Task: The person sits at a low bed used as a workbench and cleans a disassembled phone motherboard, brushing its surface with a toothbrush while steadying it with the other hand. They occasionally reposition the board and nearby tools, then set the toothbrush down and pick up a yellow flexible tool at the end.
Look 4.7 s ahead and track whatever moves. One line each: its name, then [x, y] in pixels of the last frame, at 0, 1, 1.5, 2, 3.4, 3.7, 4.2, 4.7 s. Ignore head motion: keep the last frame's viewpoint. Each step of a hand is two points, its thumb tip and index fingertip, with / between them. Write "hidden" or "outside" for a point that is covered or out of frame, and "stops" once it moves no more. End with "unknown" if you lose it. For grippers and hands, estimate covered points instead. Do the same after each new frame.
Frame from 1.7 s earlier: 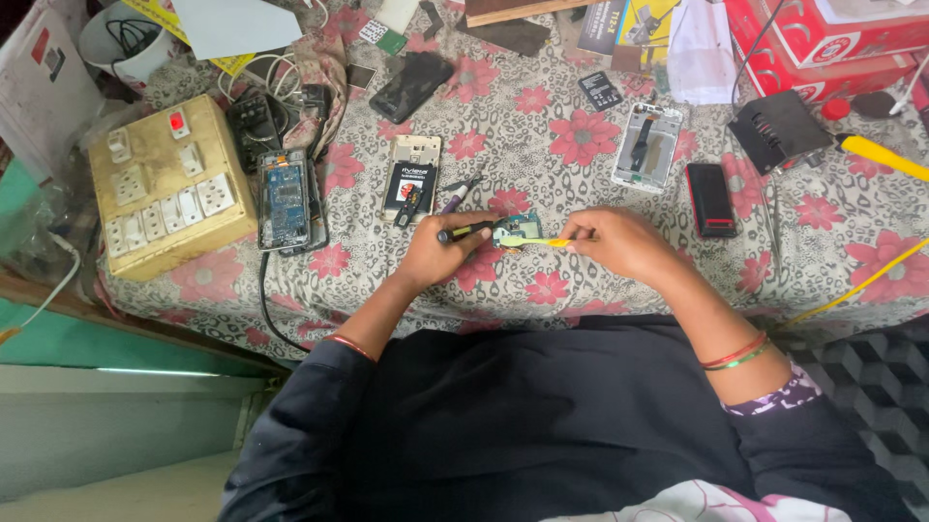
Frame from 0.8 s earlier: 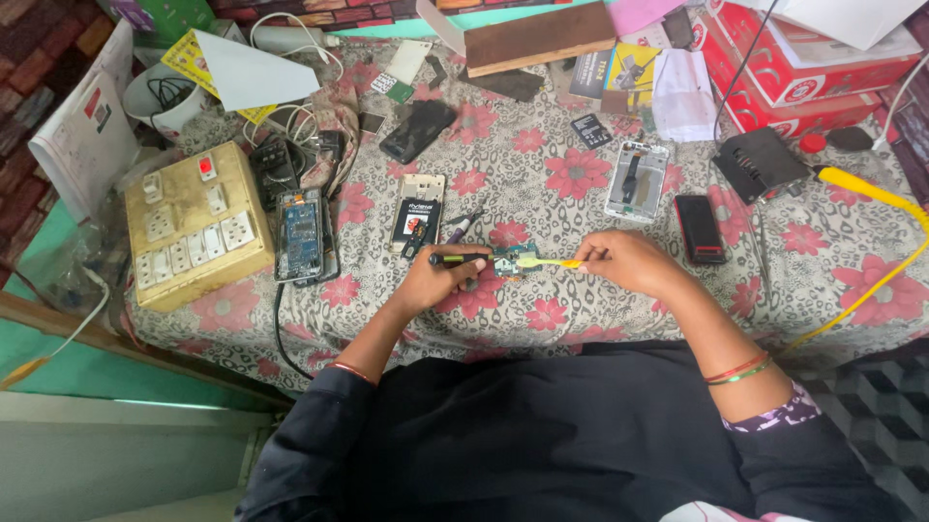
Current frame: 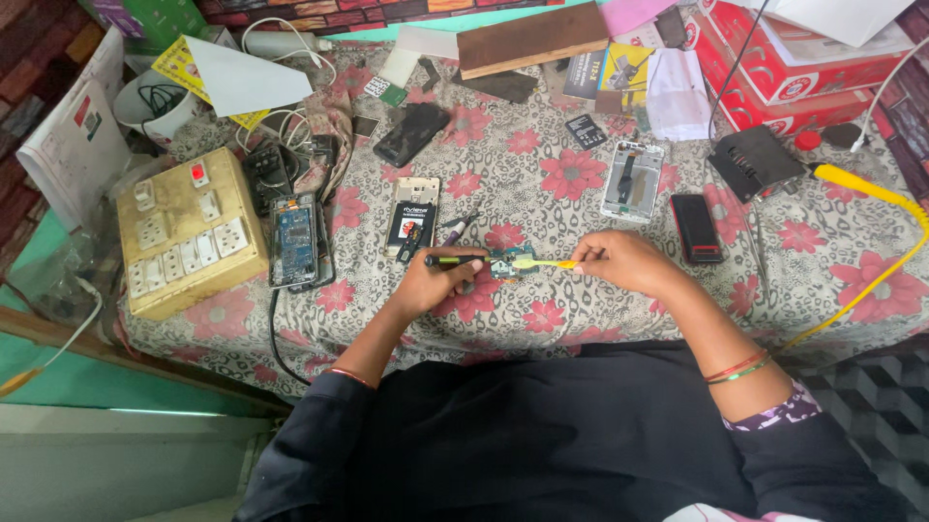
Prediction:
yellow toothbrush: [555, 264] [547, 260] [546, 255] [512, 263] [518, 247] [513, 248] [506, 250] [506, 252]
black and yellow screwdriver: [453, 260] [448, 262] [439, 261] [431, 264] [432, 288] [427, 290] [419, 293] [419, 293]
small green phone motherboard: [511, 261] [451, 280] stops
left hand: [478, 266]/[486, 255] [468, 268]/[477, 258] [460, 268]/[469, 257] [453, 273]/[461, 261] [427, 276]/[441, 256] [428, 292]/[446, 263] [447, 476]/[459, 468] outside
right hand: [578, 271]/[576, 263] [568, 267]/[563, 257] [570, 269]/[561, 258] [532, 272]/[527, 261] [546, 256]/[536, 244] [542, 257]/[532, 245] [536, 261]/[526, 249] [535, 262]/[524, 251]

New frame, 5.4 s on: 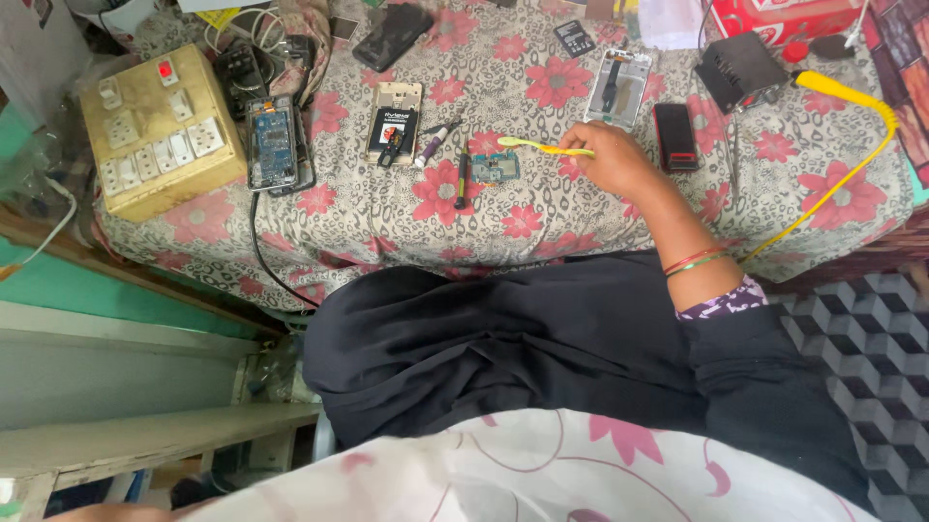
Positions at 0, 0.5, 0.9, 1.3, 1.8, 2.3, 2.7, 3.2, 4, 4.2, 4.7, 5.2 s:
yellow toothbrush: [546, 148] [547, 153] [547, 151] [547, 151] [551, 147] [558, 139] [559, 141] [563, 147] [549, 155] [535, 158] [537, 165] [558, 165]
black and yellow screwdriver: [462, 178] [462, 178] [462, 178] [462, 178] [462, 178] [470, 175] [450, 158] [456, 132] stops
left hand: outside [338, 451]/[381, 447] [329, 396]/[352, 389] [249, 271]/[273, 270] [470, 480]/[443, 451] [456, 199]/[479, 186] [457, 172]/[473, 153] [458, 128]/[464, 126] [457, 137]/[456, 137] [459, 138]/[460, 136] stops
right hand: [575, 162]/[566, 147] [578, 166]/[566, 151] [579, 164]/[568, 149] [578, 163]/[567, 147] [582, 159]/[571, 146] [591, 151]/[572, 134] [589, 154]/[571, 138] [596, 159]/[574, 143] [576, 164]/[558, 150] [560, 166]/[544, 154] [560, 171]/[546, 159] [585, 170]/[568, 159]

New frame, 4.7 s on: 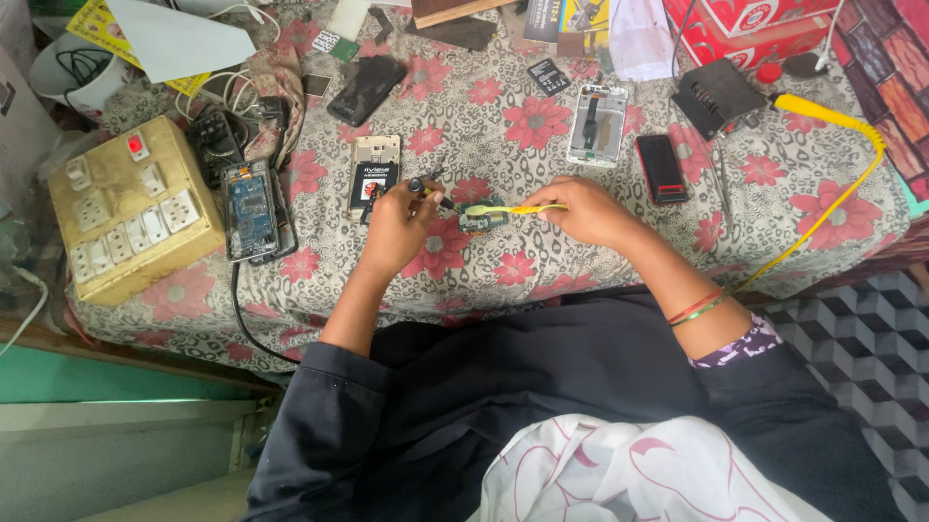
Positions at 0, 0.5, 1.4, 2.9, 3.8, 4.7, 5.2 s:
yellow toothbrush: [517, 210] [538, 209] [508, 217] [506, 203] [531, 211] [524, 200] [539, 197]
right hand: [541, 215]/[526, 204] [566, 213]/[548, 203] [538, 222]/[518, 214] [538, 207]/[516, 200] [559, 215]/[539, 205] [550, 208]/[534, 196] [566, 208]/[547, 195]

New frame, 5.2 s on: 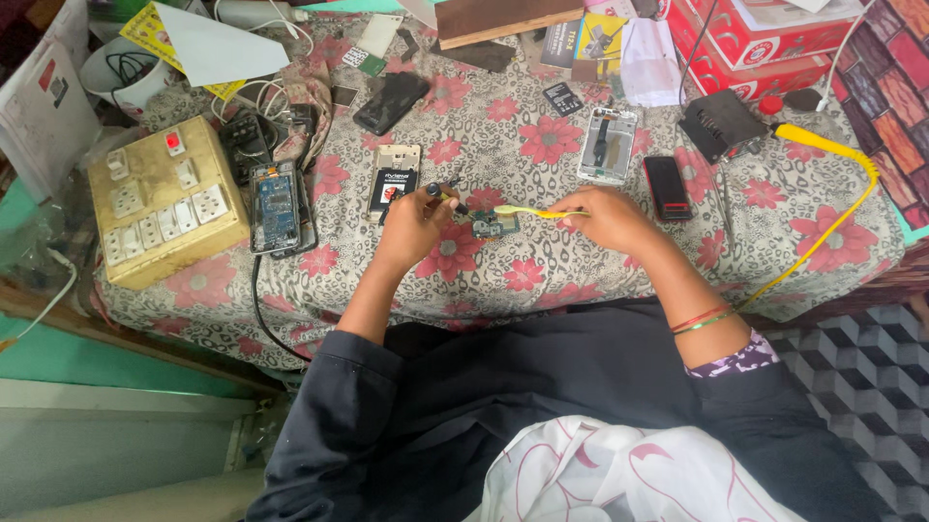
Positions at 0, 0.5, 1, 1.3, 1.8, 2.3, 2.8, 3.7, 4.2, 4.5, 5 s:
yellow toothbrush: [543, 213] [543, 222] [522, 227] [553, 209] [552, 204] [547, 211] [510, 213] [526, 227] [547, 206] [535, 203] [548, 208]
right hand: [568, 225]/[550, 211] [567, 226]/[553, 216] [547, 231]/[533, 221] [577, 214]/[564, 202] [577, 213]/[566, 202] [573, 218]/[561, 205] [537, 221]/[523, 209] [551, 235]/[537, 223] [572, 216]/[560, 202] [559, 213]/[547, 200] [572, 220]/[561, 207]

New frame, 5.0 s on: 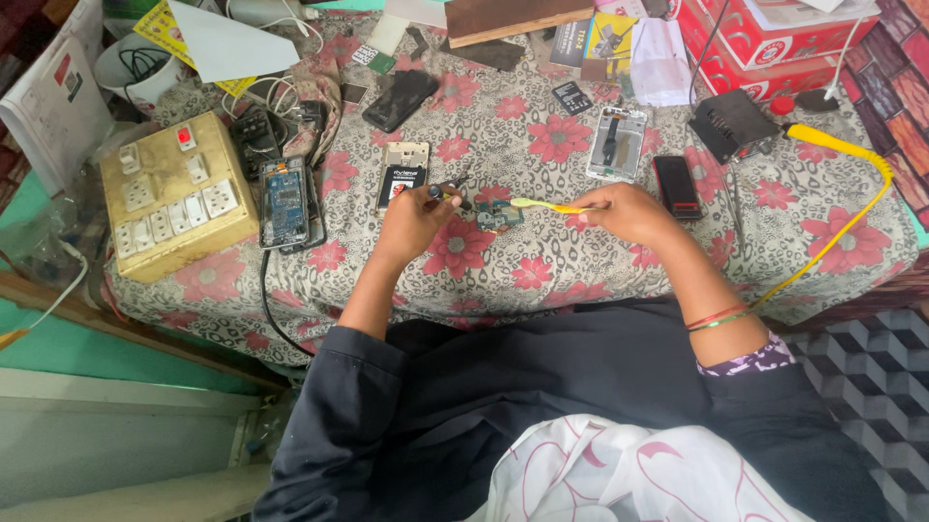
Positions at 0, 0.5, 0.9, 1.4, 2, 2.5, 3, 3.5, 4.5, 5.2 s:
yellow toothbrush: [559, 207] [535, 217] [533, 213] [528, 222] [533, 212] [532, 212] [530, 219] [529, 220] [543, 216] [557, 215]
right hand: [582, 219]/[571, 207] [557, 226]/[547, 213] [555, 223]/[543, 211] [552, 230]/[539, 217] [554, 223]/[542, 211] [558, 220]/[544, 211] [558, 224]/[543, 215] [558, 227]/[544, 218] [567, 222]/[555, 211] [579, 221]/[567, 208]

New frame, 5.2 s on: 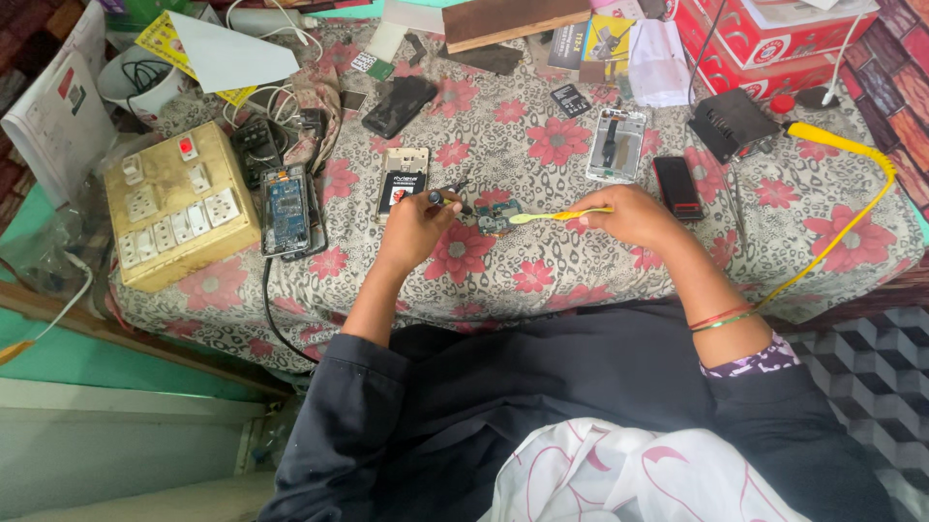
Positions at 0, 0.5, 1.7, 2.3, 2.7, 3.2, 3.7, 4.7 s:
yellow toothbrush: [560, 216] [524, 224] [526, 210] [534, 203] [535, 213] [536, 222] [536, 219] [532, 206]
left hand: [456, 206]/[454, 202] [457, 207]/[453, 203] [455, 207]/[453, 201] [457, 208]/[454, 203] [456, 208]/[454, 202] [468, 214]/[452, 212] [462, 211]/[445, 215] [445, 205]/[434, 212]
right hand: [582, 221]/[570, 209] [550, 230]/[538, 219] [549, 221]/[537, 207] [557, 217]/[547, 204] [556, 226]/[545, 215] [563, 237]/[563, 231] [558, 234]/[562, 228] [564, 216]/[557, 206]

